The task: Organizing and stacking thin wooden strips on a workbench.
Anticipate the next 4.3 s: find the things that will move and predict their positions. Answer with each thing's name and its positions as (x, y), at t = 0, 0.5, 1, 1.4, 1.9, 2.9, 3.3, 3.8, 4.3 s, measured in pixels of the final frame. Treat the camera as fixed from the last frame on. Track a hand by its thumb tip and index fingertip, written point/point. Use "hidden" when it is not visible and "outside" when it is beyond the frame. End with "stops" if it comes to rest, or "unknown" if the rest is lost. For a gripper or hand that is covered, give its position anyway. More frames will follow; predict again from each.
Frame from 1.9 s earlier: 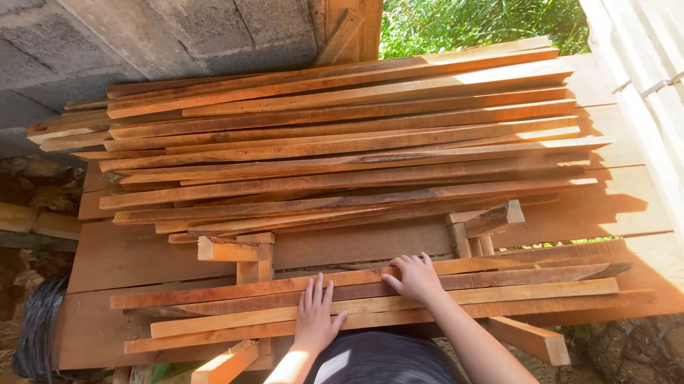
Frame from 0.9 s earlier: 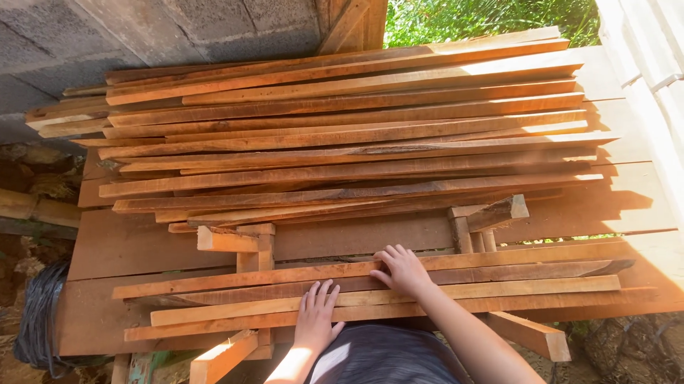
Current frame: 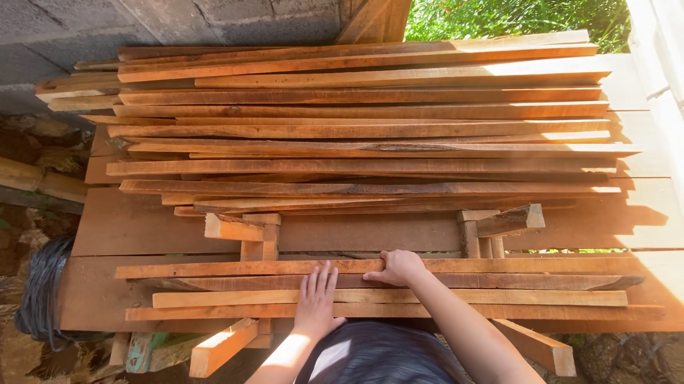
orange wooden strip with knots: (374, 266) (375, 264) (383, 252) (383, 276) (382, 274) (382, 279) (383, 278) (385, 269) (382, 275)
dark brown wooden strip with tapered ends: (387, 282) (387, 282) (389, 266) (387, 240) stops
left hand: (344, 318)/(334, 269) (342, 316)/(339, 257) (344, 325)/(339, 279) (339, 289)/(327, 265) (340, 283)/(330, 267) (339, 315)/(332, 267) stops
right hand: (364, 278)/(391, 266) (365, 276)/(392, 265) (370, 262)/(395, 252) (375, 287)/(404, 278) (380, 276)/(399, 274) (375, 283)/(404, 281) (375, 283)/(403, 282) (379, 276)/(394, 265) (376, 282)/(392, 271)

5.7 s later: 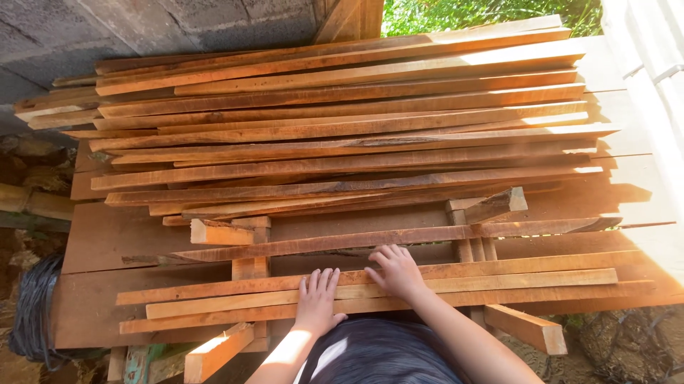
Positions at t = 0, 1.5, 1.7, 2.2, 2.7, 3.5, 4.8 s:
dark brown wooden strip with tapered ends: (377, 238) (373, 257) stops

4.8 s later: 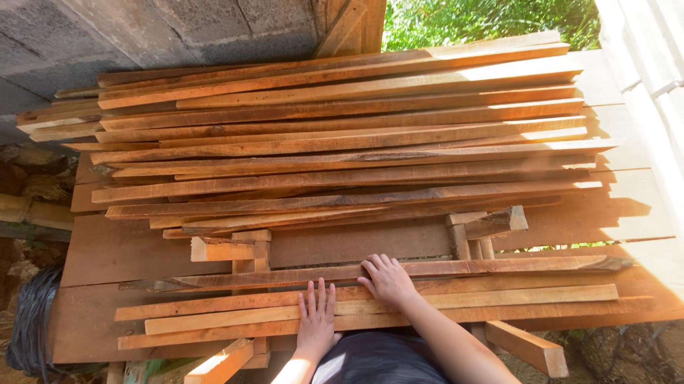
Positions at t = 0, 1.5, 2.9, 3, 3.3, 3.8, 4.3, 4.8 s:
left hand: (338, 329)/(331, 284) (342, 326)/(335, 285) (354, 318)/(337, 265) (350, 317)/(337, 265) (344, 294)/(336, 265) (343, 271)/(334, 268) (315, 153)/(301, 138) (313, 156)/(295, 144)
right hand: (359, 276)/(365, 259) (392, 307)/(407, 266) (382, 297)/(400, 263) (383, 296)/(399, 263) (383, 288)/(398, 261) (385, 260)/(393, 254) (382, 147)/(396, 125) (385, 147)/(397, 129)

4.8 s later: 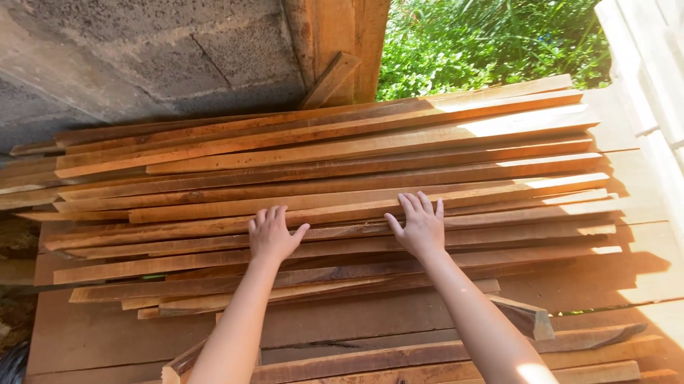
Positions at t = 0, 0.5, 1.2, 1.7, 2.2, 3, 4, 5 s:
wooden strip with a curved, bark-edged end: (340, 213) (341, 239) outside outside outside outside outside (364, 342)
left hand: (306, 228)/(286, 212) (302, 257)/(295, 238) outside outside outside outside outside (321, 324)/(318, 315)
right hand: (387, 219)/(400, 196) (396, 243)/(407, 221) outside/(452, 377) outside/(425, 376) outside outside outside (404, 325)/(402, 316)

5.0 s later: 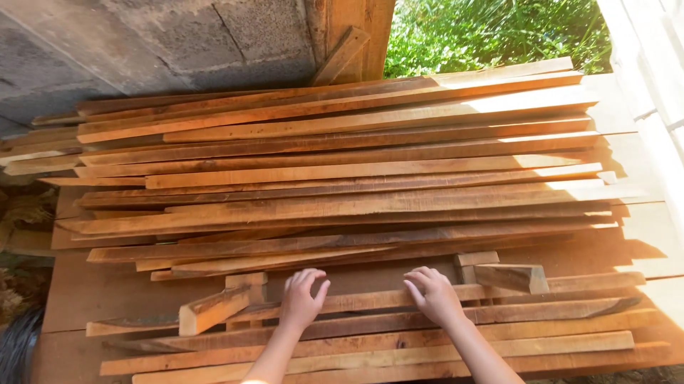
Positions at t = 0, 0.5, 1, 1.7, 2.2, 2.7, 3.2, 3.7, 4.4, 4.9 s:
long pale wooden strip with a pointed end: (355, 207) (357, 205) (381, 301) (386, 356) (389, 375) (395, 372) (402, 375) (393, 376) stops
left hand: (329, 283)/(325, 275) (312, 219)/(304, 204) (316, 314)/(310, 283) (346, 364)/(335, 345) (342, 381)/(334, 360) (339, 381)/(336, 358) (343, 382)/(336, 362) (343, 382)/(338, 372) outside/(350, 360) (353, 383)/(349, 362)
right hand: (407, 284)/(405, 277) (387, 216)/(389, 197) (429, 321)/(448, 279) (407, 363)/(414, 341) (410, 379)/(413, 357) (408, 379)/(413, 358) (407, 383)/(418, 362) (405, 382)/(399, 367) stops

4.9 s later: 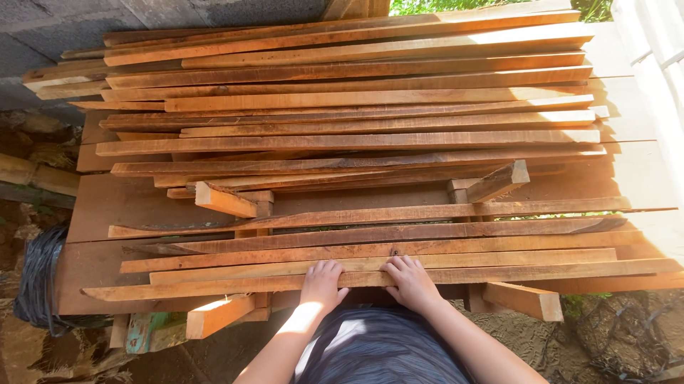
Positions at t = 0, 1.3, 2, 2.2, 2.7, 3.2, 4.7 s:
reddish-tan wooden strip with square ends: (349, 142) (349, 142) (349, 142) (349, 142) (349, 142) (352, 147) (379, 260)
left hand: (345, 292)/(342, 274) (361, 286)/(361, 270) (364, 286)/(358, 277) (367, 279)/(357, 277) (339, 183)/(337, 176) (301, 163)/(301, 149) (331, 269)/(328, 256)
right hand: (389, 290)/(384, 271) (384, 260)/(393, 239) (382, 245)/(395, 226) (382, 242)/(396, 229) (385, 169)/(390, 151) (390, 166)/(391, 146) (409, 265)/(419, 249)

